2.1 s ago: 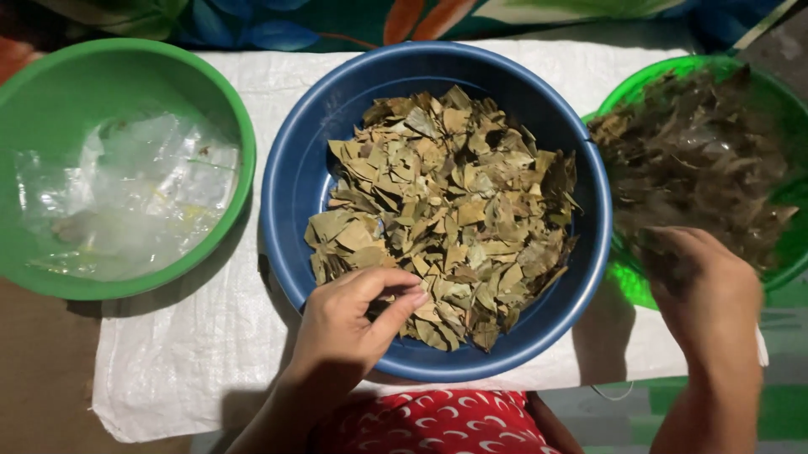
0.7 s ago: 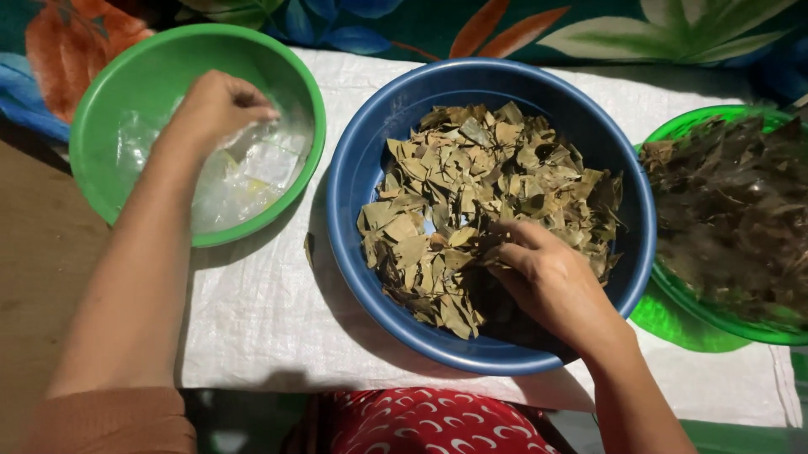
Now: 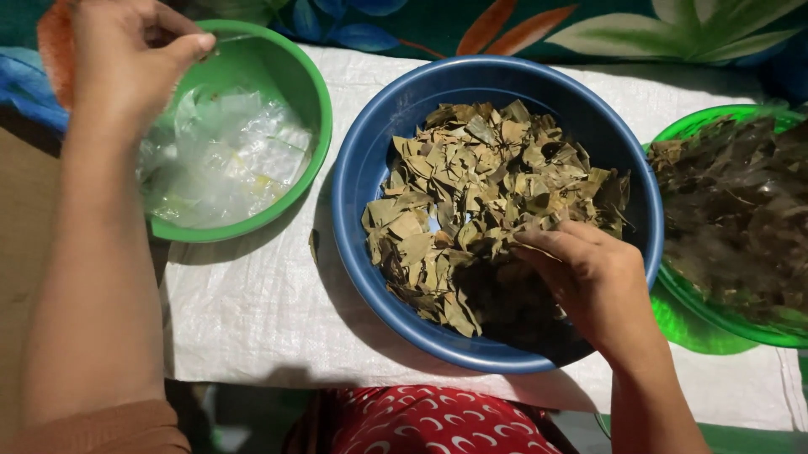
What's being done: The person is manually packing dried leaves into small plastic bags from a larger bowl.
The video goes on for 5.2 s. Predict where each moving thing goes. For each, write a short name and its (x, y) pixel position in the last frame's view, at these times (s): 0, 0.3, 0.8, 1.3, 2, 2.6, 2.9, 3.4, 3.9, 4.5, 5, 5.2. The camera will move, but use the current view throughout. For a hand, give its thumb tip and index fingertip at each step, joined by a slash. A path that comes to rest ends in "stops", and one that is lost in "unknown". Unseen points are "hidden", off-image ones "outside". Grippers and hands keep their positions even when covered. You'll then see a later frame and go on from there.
small clear plastic bag: (221, 50) (255, 86) (476, 205) (488, 210) (475, 212) (473, 206) (474, 210) (479, 214) (486, 217) (480, 230) (483, 242) (477, 235)
long tan dried leaf: (524, 237) (517, 234) (527, 227) (556, 212) (572, 236) (523, 262) (549, 217) (550, 194) (549, 198) (504, 227) (494, 240) (486, 236)
left hand: (203, 43)/(196, 31) (245, 54)/(251, 52) (472, 237)/(477, 218) (467, 232)/(467, 195) (450, 213)/(469, 214) (455, 205)/(457, 189) (456, 211)/(462, 193) (463, 224)/(469, 200) (469, 229)/(473, 205) (483, 243)/(487, 211) (495, 259)/(502, 193) (491, 257)/(490, 199)
right hand: (527, 258)/(523, 238) (526, 258)/(494, 241) (501, 248)/(507, 248) (530, 235)/(542, 207) (552, 257)/(572, 223) (537, 270)/(519, 257) (557, 232)/(565, 204) (562, 198)/(563, 178) (565, 199)/(567, 189) (530, 240)/(533, 223) (522, 241)/(521, 188) (526, 234)/(532, 228)

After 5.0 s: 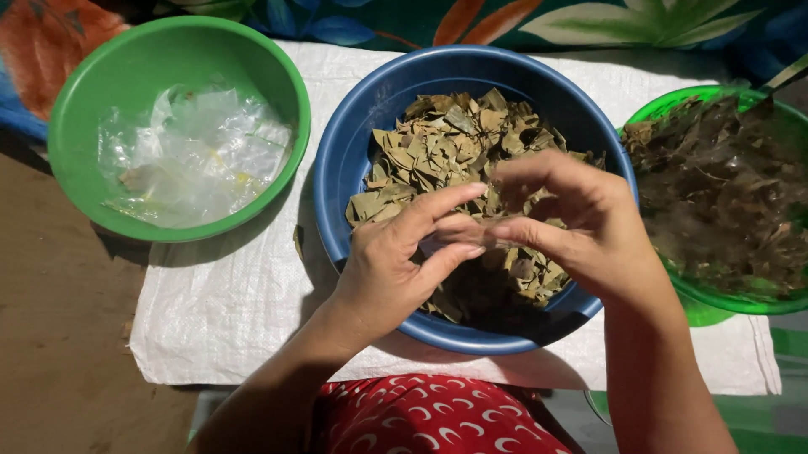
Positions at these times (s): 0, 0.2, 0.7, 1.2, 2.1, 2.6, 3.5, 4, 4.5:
small clear plastic bag: (460, 235) (453, 228) (429, 201) (425, 202) (434, 204) (435, 197) (434, 199) (447, 206) (443, 211)
long tan dried leaf: (470, 232) (462, 228) (425, 191) (425, 191) (429, 193) (426, 188) (427, 188) (432, 200) hidden
olive dried leaf pieces: hidden hidden hidden hidden hidden (508, 181) (479, 187) (473, 202) (456, 207)
left hand: (471, 251)/(474, 184) (468, 249)/(463, 191) (416, 207)/(408, 188) (396, 203)/(412, 179) (415, 198)/(417, 174) (414, 193)/(409, 174) (412, 197)/(409, 176) (442, 222)/(428, 178) (446, 234)/(429, 176)
right hand: (497, 232)/(493, 179) (501, 225)/(506, 218) (479, 256)/(466, 239) (493, 209)/(490, 207) (478, 229)/(469, 220) (513, 210)/(509, 155) (497, 190)/(501, 177) (495, 201)/(492, 175) (495, 217)/(486, 188)

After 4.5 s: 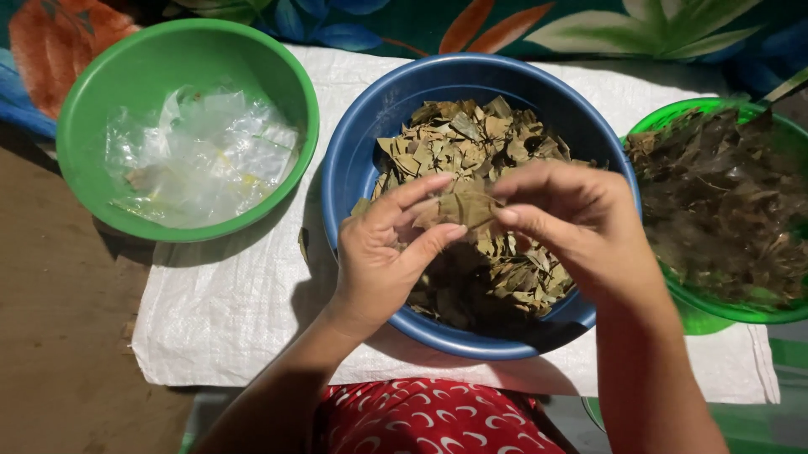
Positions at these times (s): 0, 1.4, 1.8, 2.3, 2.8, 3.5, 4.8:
small clear plastic bag: (454, 212) (424, 195) (435, 196) (444, 209) (450, 212) (445, 208) (438, 234)
pale dried leaf piece: hidden hidden (467, 181) (518, 182) (500, 193) (470, 203) (454, 231)
left hand: (456, 235)/(442, 176) (405, 202)/(409, 163) (416, 208)/(424, 179) (438, 220)/(442, 182) (446, 224)/(444, 180) (441, 223)/(444, 174) (469, 256)/(439, 153)
right hand: (506, 219)/(498, 190) (444, 232)/(441, 231) (480, 219)/(476, 191) (535, 198)/(530, 178) (513, 195)/(528, 173) (486, 208)/(492, 196) (470, 228)/(483, 217)

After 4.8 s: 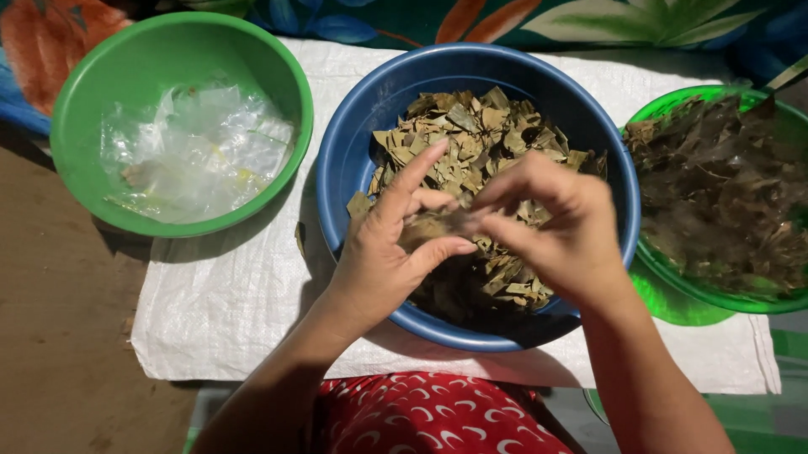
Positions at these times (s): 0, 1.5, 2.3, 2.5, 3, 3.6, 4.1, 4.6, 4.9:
small clear plastic bag: (436, 227) (431, 198) (448, 222) (451, 226) (441, 226) (439, 227) (450, 213) (438, 204) (440, 197)
brown dried leaf piece: hidden hidden (500, 206) (511, 212) (466, 223) (459, 226) (475, 213) hidden hidden
broad brown dried leaf: hidden hidden hidden hidden hidden hidden hidden (497, 264) (523, 201)
left hand: (467, 249)/(436, 143) (419, 194)/(418, 181) (447, 235)/(454, 196) (451, 240)/(459, 205) (449, 241)/(459, 206) (454, 241)/(461, 191) (455, 225)/(448, 165) (420, 209)/(425, 182) (435, 217)/(431, 177)
right hand: (468, 221)/(481, 209) (457, 249)/(458, 236) (522, 212)/(521, 196) (524, 214)/(520, 200) (474, 230)/(481, 220) (476, 232)/(480, 233) (488, 218)/(504, 199) (523, 276)/(514, 266) (549, 210)/(541, 187)

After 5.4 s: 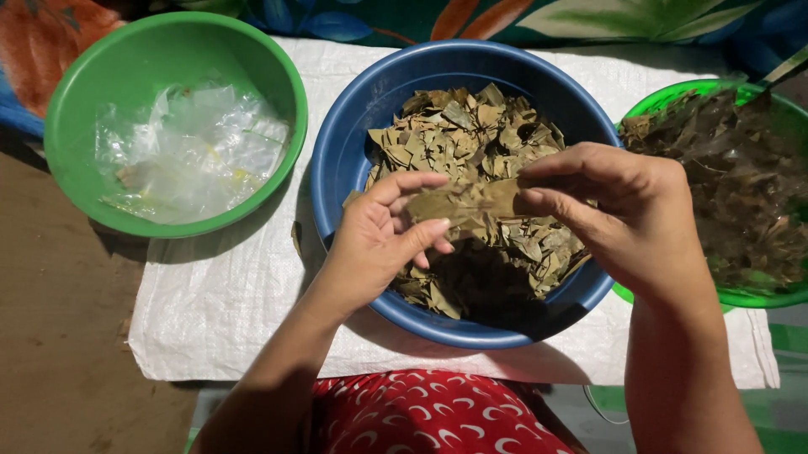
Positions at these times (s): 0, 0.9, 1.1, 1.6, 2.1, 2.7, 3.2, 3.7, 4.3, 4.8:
small clear plastic bag: (448, 208) (453, 231) (457, 234) (457, 234) (445, 231) (456, 232) (471, 258) (699, 285) (684, 254) hidden
broad brown dried leaf: (502, 198) (466, 229) (462, 234) (457, 234) hidden hidden hidden hidden hidden hidden
left hand: (442, 230)/(445, 178) (454, 252)/(470, 200) (457, 256)/(474, 201) (457, 259)/(472, 199) (443, 254)/(474, 193) (470, 246)/(466, 224) (456, 263)/(468, 247) (440, 271)/(434, 241) (437, 271)/(433, 246) (440, 277)/(438, 248)
right hand: (528, 203)/(527, 173) (507, 227)/(497, 213) (506, 225)/(512, 215) (510, 227)/(516, 198) (467, 269)/(456, 191) (478, 247)/(483, 239) (485, 270)/(483, 252) (717, 296)/(711, 274) (691, 265)/(687, 246) (511, 255)/(482, 208)

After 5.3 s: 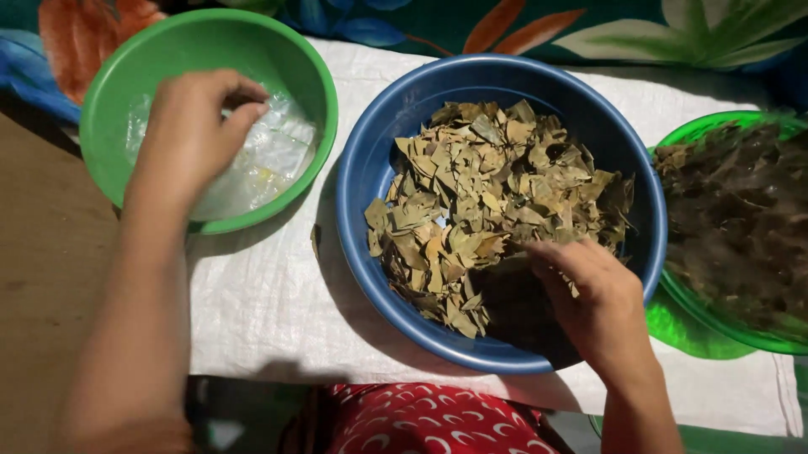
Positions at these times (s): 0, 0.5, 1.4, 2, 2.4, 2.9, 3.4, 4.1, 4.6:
small clear plastic bag: hidden (276, 115) (501, 222) (490, 247) (507, 267) (495, 256) (483, 259) (460, 259) (481, 266)
olive green dried leaves: (524, 250) (518, 266) (519, 255) (519, 249) (536, 252) (551, 239) (568, 224) (536, 243) (499, 258)
left hand: (258, 110)/(259, 95) (291, 101)/(287, 91) (481, 214)/(488, 206) (481, 238)/(490, 236) (495, 270)/(509, 263) (490, 242)/(507, 230) (488, 244)/(484, 239) (457, 237)/(476, 226) (485, 268)/(490, 214)
right hand: (539, 272)/(530, 244) (534, 273)/(529, 263) (540, 244)/(538, 237) (556, 232)/(540, 194) (543, 254)/(544, 218) (485, 288)/(505, 223) (570, 234)/(591, 209) (557, 253)/(552, 199) (501, 255)/(498, 254)

